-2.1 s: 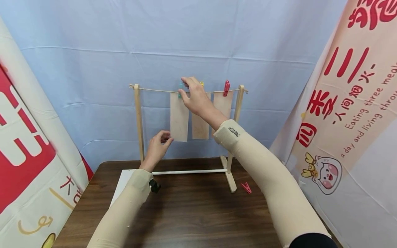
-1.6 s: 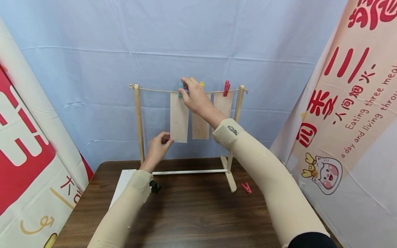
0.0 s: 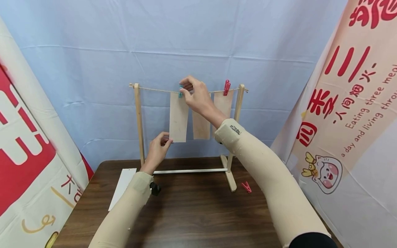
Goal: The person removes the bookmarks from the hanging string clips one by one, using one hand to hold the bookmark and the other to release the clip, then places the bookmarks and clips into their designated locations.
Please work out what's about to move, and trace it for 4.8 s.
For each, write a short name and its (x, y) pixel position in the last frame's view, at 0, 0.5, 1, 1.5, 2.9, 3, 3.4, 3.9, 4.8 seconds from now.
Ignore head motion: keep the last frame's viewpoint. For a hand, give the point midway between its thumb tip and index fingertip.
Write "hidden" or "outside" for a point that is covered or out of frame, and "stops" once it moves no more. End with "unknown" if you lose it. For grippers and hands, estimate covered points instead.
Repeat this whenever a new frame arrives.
pale wooden bookmark: (179, 117) (178, 117) (177, 118) (176, 120) (171, 124) (170, 125) (169, 127) (168, 131) (164, 137)
blue plastic clothespin: (181, 91) (181, 91) (181, 89) (182, 90) (184, 95) (185, 96) (189, 103) (195, 110) (205, 121)
left hand: (177, 138) (176, 138) (175, 139) (174, 140) (169, 145) (169, 146) (168, 148) (166, 151) (163, 157)
right hand: (185, 87) (185, 87) (186, 86) (187, 87) (190, 95) (190, 96) (194, 100) (198, 108) (208, 119)

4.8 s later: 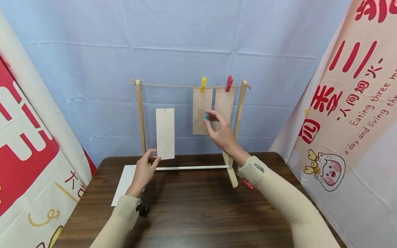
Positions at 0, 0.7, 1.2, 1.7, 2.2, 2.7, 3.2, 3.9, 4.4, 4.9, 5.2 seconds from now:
pale wooden bookmark: (166, 134) (162, 139) (158, 144) (154, 148) (151, 152) (143, 155) (138, 159) (132, 164) (126, 167) (123, 171) (122, 173)
blue plastic clothespin: (207, 118) (212, 125) (218, 130) (222, 137) (227, 141) (234, 146) (239, 150) (245, 156) (248, 160) (250, 163) (250, 165)
left hand: (165, 154) (160, 160) (157, 163) (152, 168) (149, 172) (142, 176) (136, 180) (129, 185) (124, 189) (120, 192) (119, 193)
right hand: (209, 116) (215, 125) (220, 130) (225, 136) (230, 141) (236, 145) (243, 150) (249, 156) (252, 159) (254, 162) (254, 164)

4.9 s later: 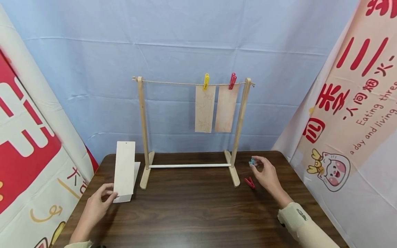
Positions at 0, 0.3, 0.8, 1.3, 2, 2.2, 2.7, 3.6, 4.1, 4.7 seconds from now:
pale wooden bookmark: (125, 168) (123, 170) (122, 173) (122, 176) (123, 181) (124, 182) (125, 183) stops
blue plastic clothespin: (252, 162) (253, 164) (254, 167) (255, 171) (256, 175) (256, 176) stops
left hand: (122, 189) (120, 190) (118, 192) (118, 194) (118, 197) (118, 198) stops
right hand: (256, 161) (256, 163) (258, 166) (258, 170) (260, 174) stops

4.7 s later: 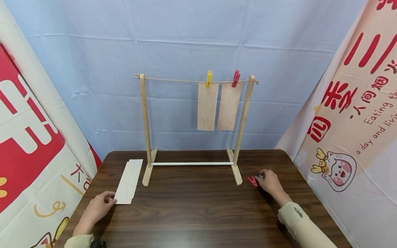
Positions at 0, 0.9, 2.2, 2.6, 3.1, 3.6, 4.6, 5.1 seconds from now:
left hand: (120, 197) (121, 198) (129, 185) (135, 180) (140, 172) (147, 163) (165, 152) (172, 148)
right hand: (263, 175) (262, 172) (255, 161) (252, 157) (248, 152) (245, 148) (238, 138) (234, 133)

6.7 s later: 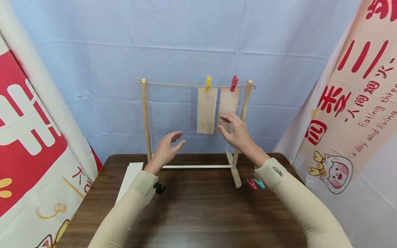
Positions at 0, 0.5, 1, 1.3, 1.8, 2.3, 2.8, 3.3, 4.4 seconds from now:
left hand: (190, 137) (191, 135) (195, 133) (197, 133) (199, 132) (200, 130) (203, 130) (204, 131) (204, 134)
right hand: (224, 122) (223, 118) (221, 112) (221, 109) (220, 104) (218, 99) (219, 92) (218, 88) (213, 82)

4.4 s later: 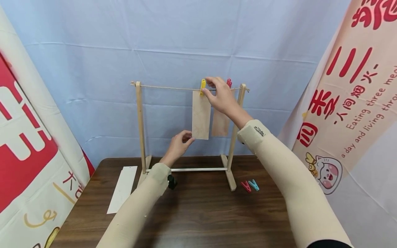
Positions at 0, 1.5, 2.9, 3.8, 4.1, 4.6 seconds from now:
pale wooden bookmark: (201, 115) (199, 115) (194, 119) (190, 122) (188, 124) (185, 127)
left hand: (199, 136) (197, 136) (192, 139) (188, 142) (186, 144) (184, 147)

